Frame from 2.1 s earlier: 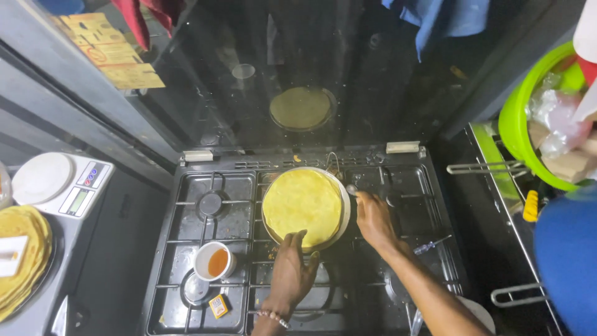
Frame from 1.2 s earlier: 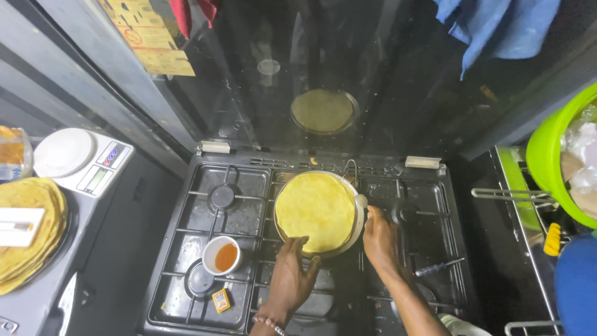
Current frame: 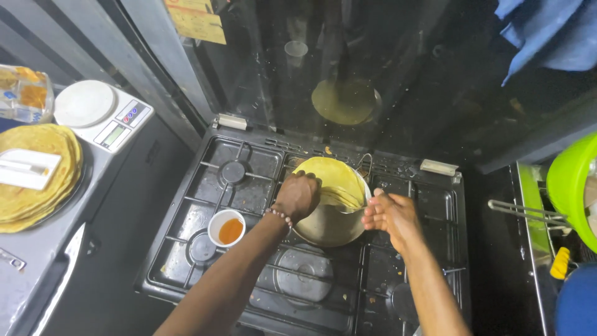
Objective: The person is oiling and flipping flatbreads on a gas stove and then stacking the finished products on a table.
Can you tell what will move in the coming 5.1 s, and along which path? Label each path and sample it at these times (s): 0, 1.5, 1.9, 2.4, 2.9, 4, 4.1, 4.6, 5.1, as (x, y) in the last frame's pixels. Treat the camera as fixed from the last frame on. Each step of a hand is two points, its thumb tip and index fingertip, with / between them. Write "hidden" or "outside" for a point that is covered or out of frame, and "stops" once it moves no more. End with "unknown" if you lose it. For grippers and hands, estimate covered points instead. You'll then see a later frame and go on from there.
metal spoon: (356, 209) (334, 220) (380, 203) (362, 235) (361, 225) (381, 197) (379, 195) (373, 215) (364, 209)
small stack of yellow flatbreads: (331, 185) (311, 194) (321, 192) (328, 193) (329, 194) (324, 200) stops
left hand: (316, 194)/(315, 194) (263, 183)/(273, 169) (305, 195)/(310, 179) (317, 206)/(324, 193) (346, 211)/(344, 206) (310, 234)/(312, 227) (310, 232)/(312, 228) (322, 230)/(322, 227) (347, 202)/(337, 201)
right hand: (376, 191)/(370, 204) (354, 217)/(350, 218) (391, 213)/(387, 209) (376, 242)/(370, 237) (363, 228)/(360, 224) (395, 217)/(389, 213) (393, 212)/(387, 205) (385, 223)/(376, 221) (377, 217)/(370, 215)

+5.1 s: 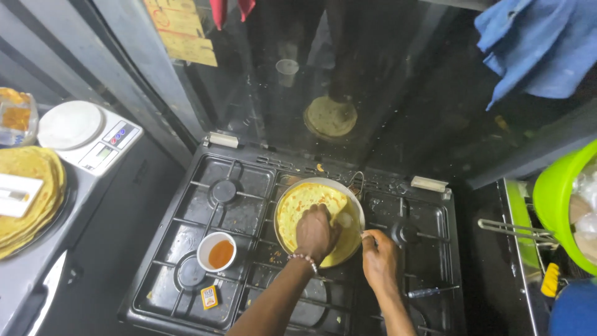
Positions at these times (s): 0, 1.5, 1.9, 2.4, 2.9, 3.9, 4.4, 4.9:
metal spoon: (354, 228) (368, 243) (354, 252) (364, 261) (367, 235) (242, 250) (261, 234) (330, 224)
white cup of oil: (216, 252) (216, 252) (216, 252) (216, 252) (222, 248) (241, 243) (246, 235) (225, 243)
left hand: (337, 221)/(327, 220) (305, 252)/(299, 243) (320, 248)/(325, 241) (330, 262)/(332, 254) (242, 245)/(239, 226) (240, 263)/(217, 227) (251, 251)/(225, 219) (233, 256)/(203, 229)
right hand: (368, 237)/(361, 234) (384, 253)/(375, 252) (365, 259)/(359, 259) (381, 272)/(373, 273) (386, 256)/(377, 252) (250, 250)/(249, 252) (283, 239)/(276, 237) (351, 233)/(345, 229)

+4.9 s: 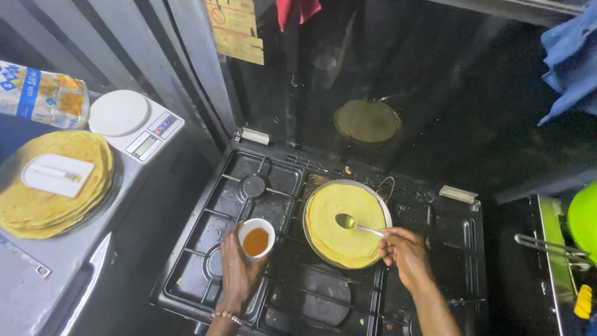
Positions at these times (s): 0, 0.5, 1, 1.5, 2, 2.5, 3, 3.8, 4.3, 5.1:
metal spoon: (363, 228) (382, 222) (351, 205) (365, 195) (351, 202) (370, 210) (379, 207) (339, 227) (395, 227) (373, 205)
left hand: (266, 252)/(239, 223) (263, 253)/(234, 230) (263, 256)/(233, 228) (260, 250)/(233, 228) (260, 252)/(234, 229) (258, 254)/(231, 230) (246, 260)/(218, 234) (249, 257)/(221, 230) (246, 261)/(218, 233) (233, 273)/(203, 245)
right hand: (384, 238)/(378, 233) (405, 230)/(398, 225) (373, 212)/(365, 210) (388, 205)/(379, 198) (371, 209)/(364, 209) (392, 220)/(383, 213) (403, 211)/(393, 209) (362, 230)/(354, 231) (420, 238)/(409, 232) (392, 217)/(384, 212)

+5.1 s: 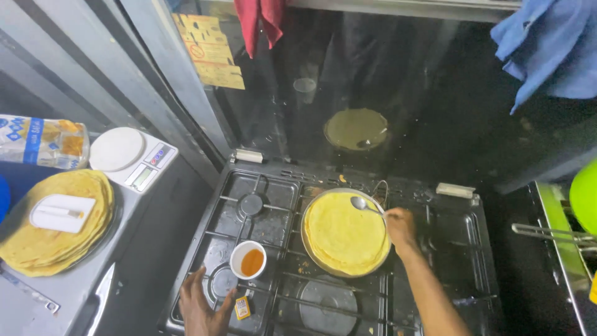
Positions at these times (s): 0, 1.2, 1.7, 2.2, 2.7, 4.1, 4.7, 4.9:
metal spoon: (370, 209) (394, 254) (377, 247) (380, 270) (354, 271) (350, 259) (394, 221) (398, 224)
small stack of yellow flatbreads: (346, 232) (346, 232) (343, 222) (342, 228) (340, 227) (334, 228) (343, 225) (343, 225)
left hand: (234, 292)/(203, 268) (273, 281)/(248, 253) (287, 284)/(268, 255) (288, 286)/(272, 260) (283, 280)/(268, 257) (290, 273)/(273, 249) (332, 267)/(317, 242) (333, 269)/(317, 245)
right hand: (391, 219)/(382, 215) (416, 245)/(409, 254) (396, 238)/(390, 236) (389, 272)/(386, 265) (355, 270)/(352, 271) (363, 248)/(360, 250) (403, 236)/(399, 223) (406, 239)/(403, 226)

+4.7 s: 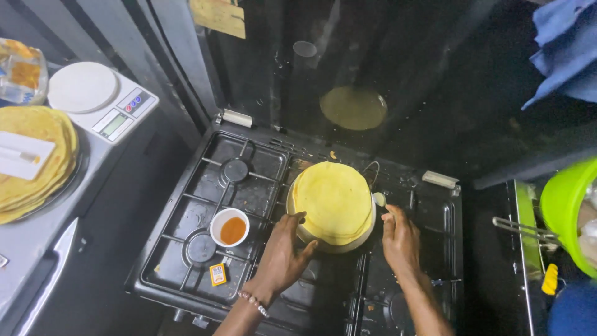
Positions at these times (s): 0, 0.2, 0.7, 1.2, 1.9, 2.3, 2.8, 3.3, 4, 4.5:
metal spoon: (382, 203) (386, 207) (379, 235) (373, 206) (372, 215) (387, 203) (387, 218) (379, 207) (381, 226) (382, 241)
small stack of yellow flatbreads: (332, 203) (332, 203) (336, 202) (334, 202) (333, 206) (335, 206) (335, 206) (339, 204) (344, 206) (347, 208)
left hand: (319, 242)/(305, 216) (319, 244)/(305, 219) (340, 233)/(332, 210) (334, 239)/(329, 229) (322, 222)/(321, 216) (326, 213)/(322, 189) (315, 237)/(308, 212) (341, 233)/(335, 215) (341, 235)/(328, 215) (331, 235)/(324, 218)
right hand: (389, 219)/(387, 206) (392, 222)/(391, 210) (396, 239)/(384, 237) (384, 230)/(376, 212) (379, 236)/(374, 220) (397, 226)/(392, 209) (403, 215)/(391, 227) (381, 205)/(378, 212) (350, 158)/(363, 177) (395, 225)/(390, 240)

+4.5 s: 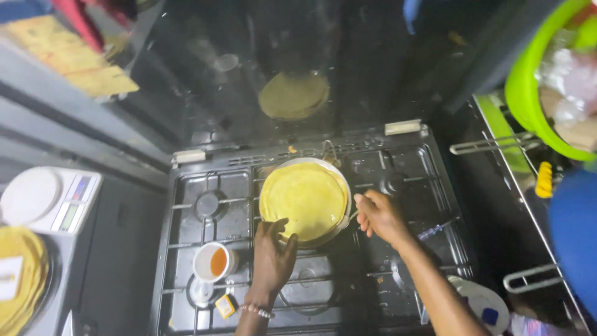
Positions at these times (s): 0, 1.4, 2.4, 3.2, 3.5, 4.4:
metal spoon: (351, 217) (332, 200) (348, 208) (341, 219) (324, 204) (335, 202)
small stack of yellow flatbreads: (303, 201) (296, 191) (286, 202) (288, 200) (289, 197) (295, 197)
left hand: (295, 234)/(287, 219) (317, 191)/(314, 188) (281, 268)/(280, 271) (307, 243)/(301, 251) (316, 218)/(304, 215) (316, 232)/(305, 224)
right hand: (357, 197)/(359, 212) (335, 205)/(332, 201) (365, 218)/(357, 210) (352, 218)/(347, 220) (322, 190)/(326, 201) (342, 189)/(340, 202)

